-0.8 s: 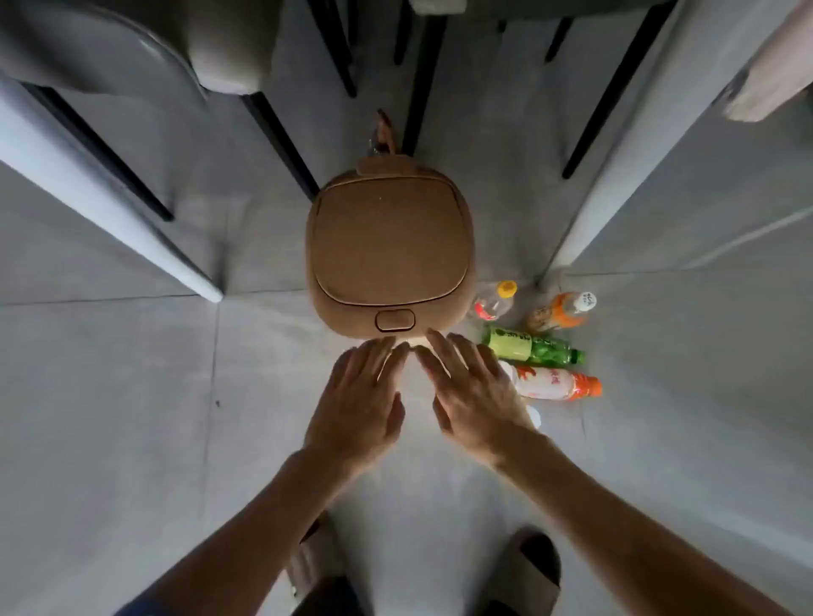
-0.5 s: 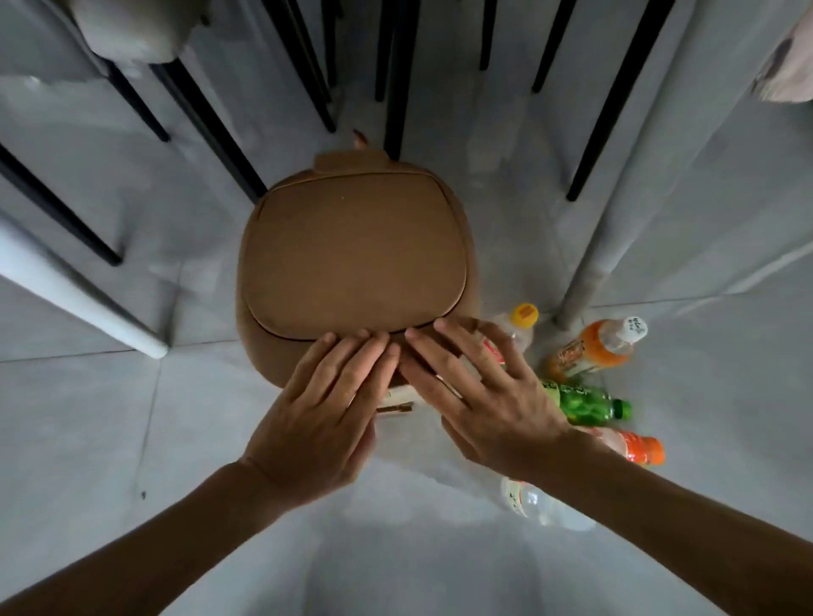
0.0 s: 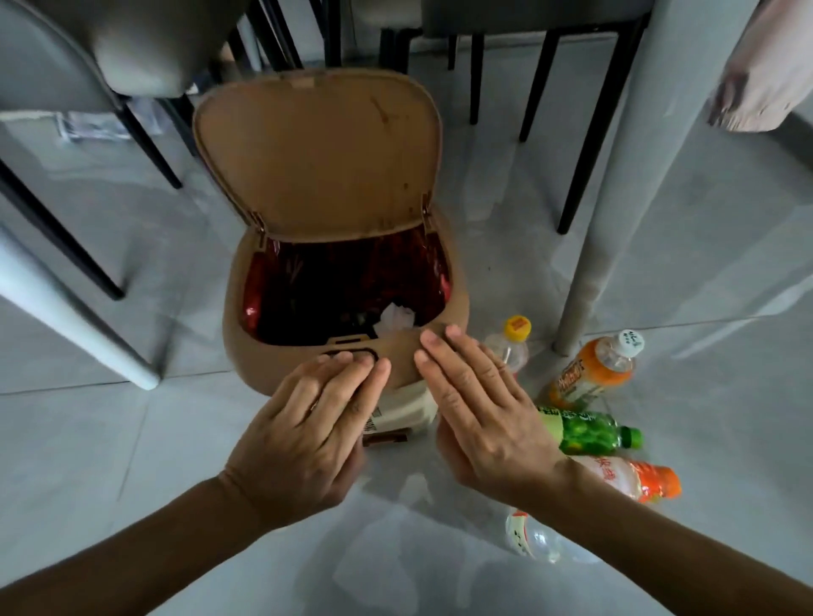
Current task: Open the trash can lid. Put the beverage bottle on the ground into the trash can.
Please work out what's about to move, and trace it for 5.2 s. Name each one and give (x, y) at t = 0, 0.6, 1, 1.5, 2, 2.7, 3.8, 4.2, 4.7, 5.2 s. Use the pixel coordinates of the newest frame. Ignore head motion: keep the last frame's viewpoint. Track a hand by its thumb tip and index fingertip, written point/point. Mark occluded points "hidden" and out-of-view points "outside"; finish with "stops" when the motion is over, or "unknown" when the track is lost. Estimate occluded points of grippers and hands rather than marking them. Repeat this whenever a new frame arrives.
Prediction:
clear bottle with yellow cap and red label: (507, 348) (507, 348) (523, 300) (595, 79) (322, 269) (278, 300) stops
orange-label bottle with white cap: (592, 372) (592, 372) (589, 373) (631, 211) (386, 233) hidden (401, 267) stops
orange and white bottle with orange cap: (616, 480) (616, 480) (616, 480) (616, 480) (616, 480) (616, 480) (589, 416) (420, 148) (332, 216) (343, 268)
clear square bottle with white cap and red label: hidden (513, 467) (513, 467) (513, 467) (513, 467) (513, 467) (494, 248) (285, 286) (298, 323) (298, 323)
left hand: (354, 419)/(371, 354) (475, 408)/(506, 365) (527, 350)/(534, 336) (670, 61)/(632, 5) (326, 227)/(340, 192) (429, 241)/(424, 233) (525, 201)/(501, 121) (288, 268)/(282, 215) (321, 274)/(320, 259) (311, 286)/(308, 287)
right hand: (445, 401)/(424, 345) (521, 373)/(523, 326) (612, 363)/(611, 324) (688, 137)/(717, 122) (387, 207)/(398, 169) (475, 253)/(464, 252) (601, 407)/(601, 369) (437, 68)/(490, 49) (311, 179)/(343, 137) (343, 256)/(366, 227)

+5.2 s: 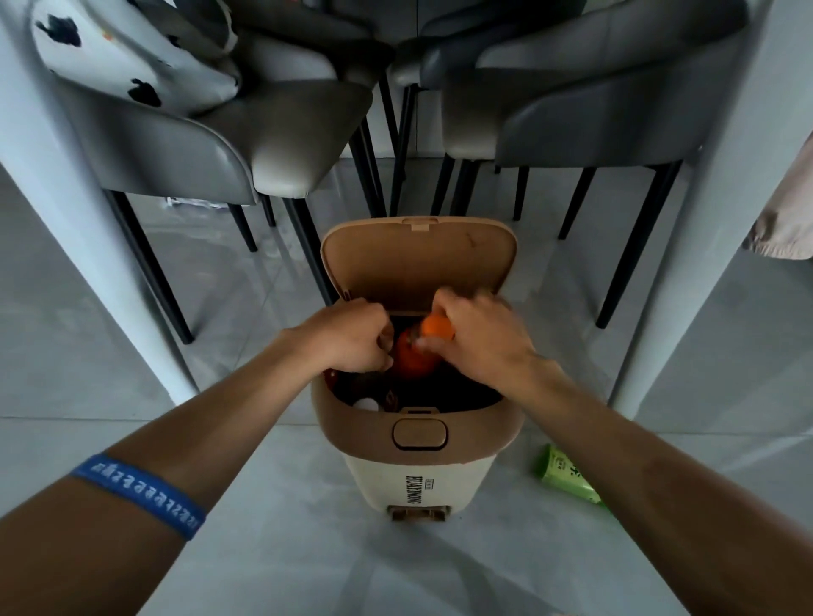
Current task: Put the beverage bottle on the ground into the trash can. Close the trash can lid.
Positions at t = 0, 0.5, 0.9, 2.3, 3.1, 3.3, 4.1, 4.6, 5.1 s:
brown trash can lid: (419, 260) (419, 260) (419, 260) (419, 260) (419, 260) (419, 260) (419, 260) (419, 260) (415, 329)
green tea bottle: (574, 478) (574, 478) (610, 492) (617, 292) (476, 339) (480, 334) (469, 374) (469, 374) hidden
clear round bottle with white cap: outside outside outside (416, 378) (419, 366) (420, 363) (403, 373) (403, 373) hidden
left hand: (387, 359)/(383, 359) (596, 397)/(608, 394) outside (430, 371)/(437, 363) (413, 366)/(418, 366) (419, 363)/(412, 354) (336, 345)/(325, 354) (325, 275)/(324, 264) (348, 388)/(359, 370)
right hand: (419, 337)/(440, 314) (593, 430)/(593, 397) (657, 532)/(647, 485) (643, 317)/(701, 232) (461, 306)/(459, 271) (476, 287)/(465, 253) (516, 277)/(529, 259) (511, 257)/(530, 222) (463, 386)/(460, 371)

